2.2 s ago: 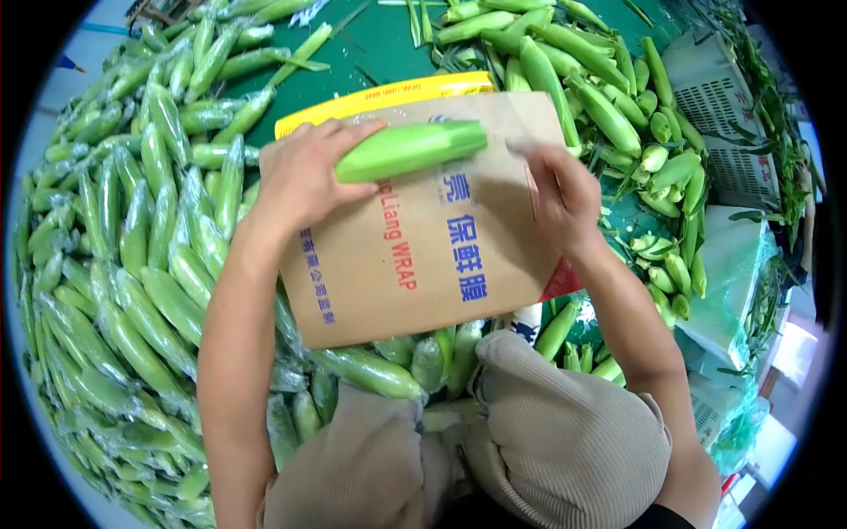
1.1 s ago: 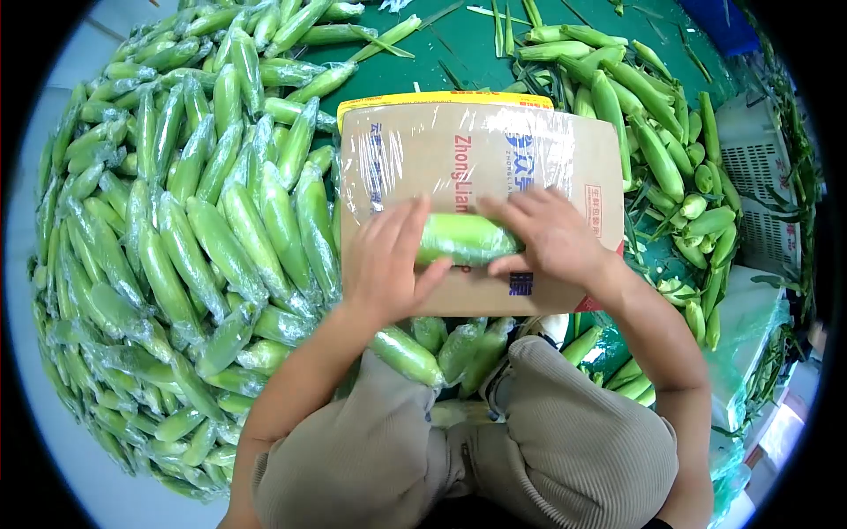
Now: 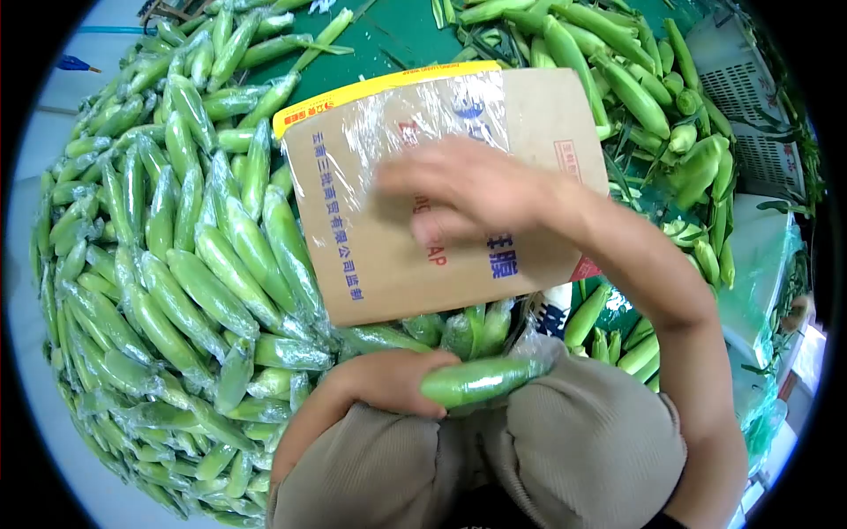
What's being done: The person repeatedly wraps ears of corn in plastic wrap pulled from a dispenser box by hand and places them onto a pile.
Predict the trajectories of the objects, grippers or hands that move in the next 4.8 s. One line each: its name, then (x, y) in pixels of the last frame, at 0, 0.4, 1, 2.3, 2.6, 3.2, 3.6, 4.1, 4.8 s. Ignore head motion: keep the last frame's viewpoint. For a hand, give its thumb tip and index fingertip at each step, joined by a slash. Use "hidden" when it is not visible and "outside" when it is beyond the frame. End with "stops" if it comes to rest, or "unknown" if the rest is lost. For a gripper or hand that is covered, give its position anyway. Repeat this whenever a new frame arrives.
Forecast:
ear of corn in green husk: (479, 380) (352, 318) (353, 360) (353, 360) (353, 360) (353, 360) (353, 360) hidden hidden
ear of corn in green husk: hidden hidden (649, 291) (437, 141) (396, 118) (435, 190) (438, 168) (492, 361) (459, 340)
left hand: (438, 418)/(452, 360) (284, 340)/(262, 266) (299, 295)/(308, 248) (394, 182)/(409, 120) (359, 196)/(315, 131) (404, 181)/(382, 141) (407, 172)/(426, 124) (441, 396)/(472, 356) (485, 409)/(486, 393)
right hand: (424, 238)/(387, 185) (454, 385)/(432, 335) (621, 304)/(632, 312) (526, 142)/(520, 116) (452, 144)/(455, 94) (446, 213)/(451, 138) (433, 172)/(438, 133) (409, 193)/(379, 155) (504, 378)/(487, 343)

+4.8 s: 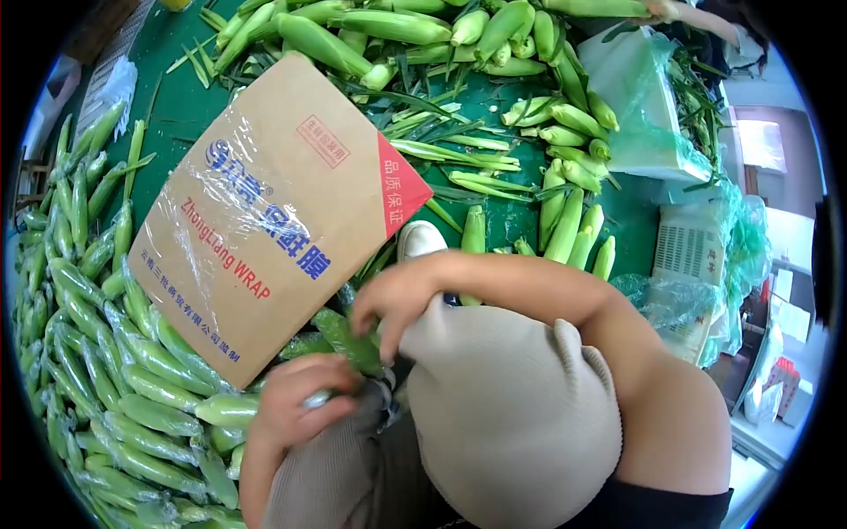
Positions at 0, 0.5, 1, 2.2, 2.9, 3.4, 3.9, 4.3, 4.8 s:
ear of corn in green husk: (344, 344) (271, 388) stops
ear of corn in green husk: (565, 227) (471, 223) (157, 227) (154, 245) (148, 207) (265, 275) (305, 393) (346, 355) (290, 367)
left hand: (352, 403)/(346, 387) (205, 349)/(183, 328) (202, 252)/(177, 200) (185, 312)/(176, 306) (175, 223)/(142, 190) (262, 331)/(245, 290) (280, 442)/(241, 372) (360, 395)/(344, 333) (289, 323)/(283, 301)
right hand: (388, 358)/(361, 334) (487, 217)/(500, 188) (281, 208)/(261, 150) (234, 219)/(200, 187) (193, 205)/(166, 161) (217, 258)/(185, 244) (378, 397)/(333, 365) (384, 309)/(342, 290) (477, 196)/(486, 174)

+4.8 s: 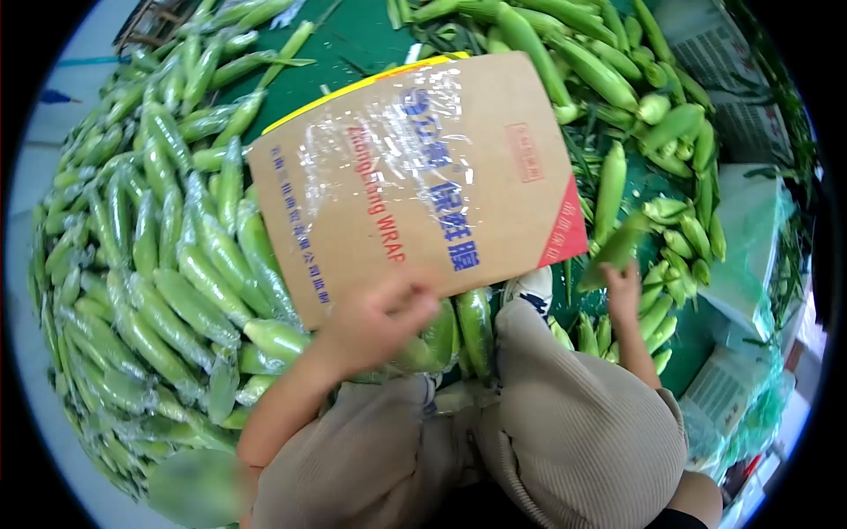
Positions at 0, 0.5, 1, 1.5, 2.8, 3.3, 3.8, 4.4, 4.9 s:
ear of corn in green husk: (615, 251) (391, 139) (387, 155) (359, 136) (419, 235) (428, 392) (386, 359) (361, 346) (363, 342)
ear of corn in green husk: (609, 189) (609, 189) (609, 189) (609, 189) (609, 189) (609, 189) (609, 189) (609, 189) (620, 175)
left hand: (431, 306)/(433, 282) (359, 174)/(357, 118) (354, 200)/(349, 141) (289, 213)/(282, 198) (368, 290)/(380, 245) (367, 430)/(403, 341) (353, 367)/(361, 352) (309, 336)/(307, 315) (397, 332)/(402, 307)
right hand: (603, 265)/(616, 249) (436, 170)/(429, 105) (510, 161)/(505, 143) (412, 163)/(382, 113) (344, 173)/(321, 153) (463, 383)/(433, 357) (414, 349)/(413, 346) (580, 251)/(550, 247) (616, 197)/(630, 202)

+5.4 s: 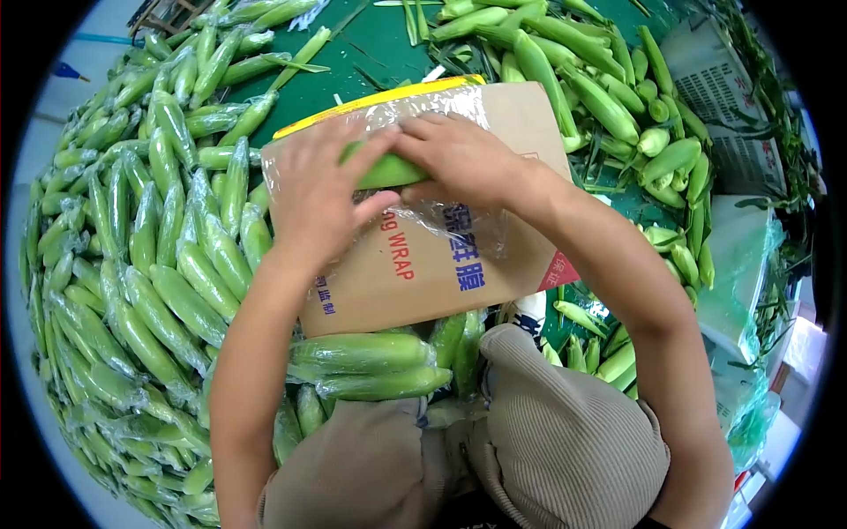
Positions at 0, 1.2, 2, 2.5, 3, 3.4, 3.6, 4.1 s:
ear of corn in green husk: (384, 165) (392, 216) (409, 180) (457, 293) (399, 381) (432, 395) (442, 394) (465, 394)
ear of corn in green husk: (620, 262) (620, 262) (620, 262) (620, 262) (620, 262) (620, 262) (615, 261) (474, 169)
left hand: (377, 186)/(388, 129) (285, 249)/(287, 231) (369, 200)/(391, 146) (414, 338)/(416, 275) (382, 406)/(383, 342) (473, 419)/(473, 394) (380, 360)/(388, 347) (369, 228)/(360, 179)
right hand: (418, 191)/(392, 135) (452, 241)/(449, 197) (409, 209)/(415, 169) (386, 232)/(347, 196) (457, 421)/(427, 385) (593, 241)/(583, 235) (621, 246)/(639, 255) (509, 229)/(520, 154)

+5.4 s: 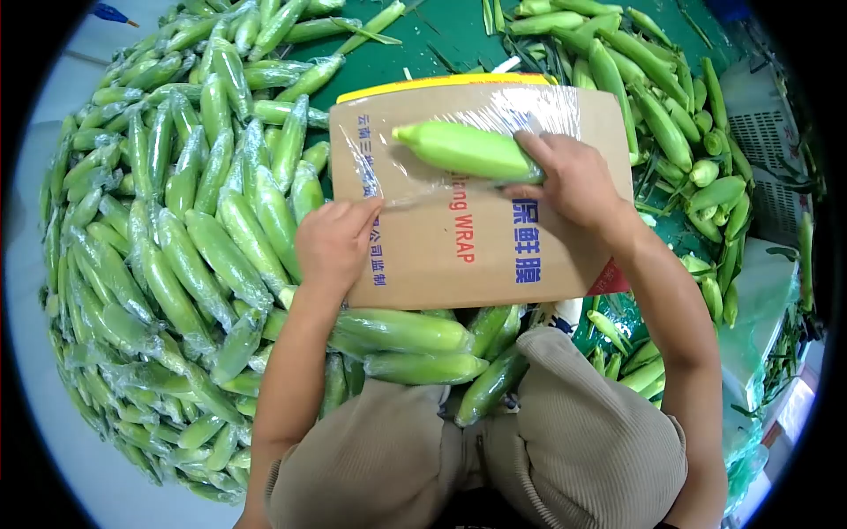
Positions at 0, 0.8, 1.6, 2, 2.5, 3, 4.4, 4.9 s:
ear of corn in green husk: (470, 151) (436, 119) (499, 398) (428, 352) (469, 384) (480, 346) (472, 330) (472, 330)
ear of corn in green husk: hidden hidden (679, 268) (679, 268) (664, 276) (706, 249) (448, 143) (463, 248)
left hand: (375, 214)/(377, 202) (437, 162)/(462, 102) (452, 435)/(484, 388) (392, 384)/(381, 314) (444, 455)/(481, 441) (471, 376)/(483, 350) (391, 211)/(352, 140) (452, 270)/(451, 233)
right hand: (514, 188)/(522, 144) (468, 155)/(486, 114) (453, 212)/(423, 172) (498, 397)/(463, 352) (675, 235)/(672, 232) (674, 270)/(692, 262) (484, 173)/(494, 124) (497, 273)/(485, 210)

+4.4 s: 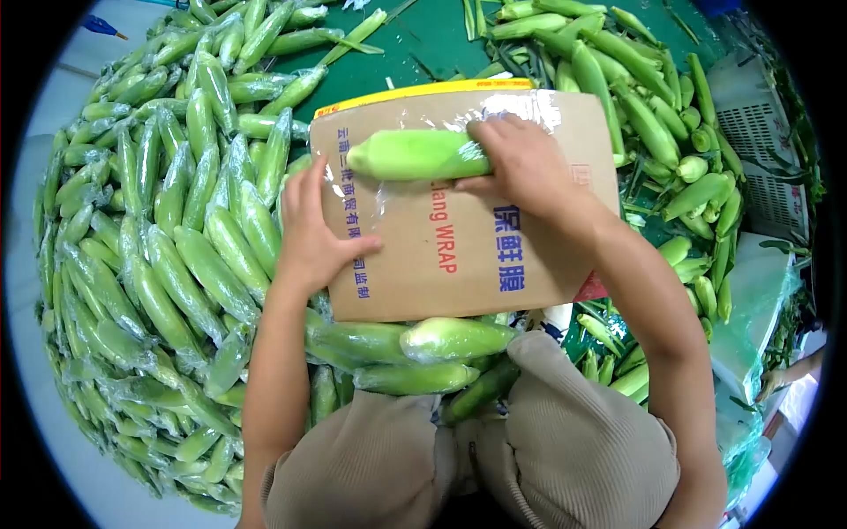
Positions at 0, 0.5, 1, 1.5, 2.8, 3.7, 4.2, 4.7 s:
ear of corn in green husk: (423, 155) (440, 261) (435, 141) (488, 243) (203, 485) hidden hidden hidden
left hand: (372, 224)/(330, 155) (433, 282)/(430, 245) (420, 164)/(449, 111) (428, 275)/(452, 217) (219, 464)/(197, 434) (300, 426)/(279, 405) (418, 386)/(445, 364) (381, 420)/(415, 381)
right hand: (464, 183)/(472, 132) (479, 284)/(465, 220) (449, 172)/(468, 131) (443, 177)/(415, 138) (406, 461)/(387, 425) (516, 386)/(513, 377) (497, 385)/(463, 392) (510, 373)/(499, 340)

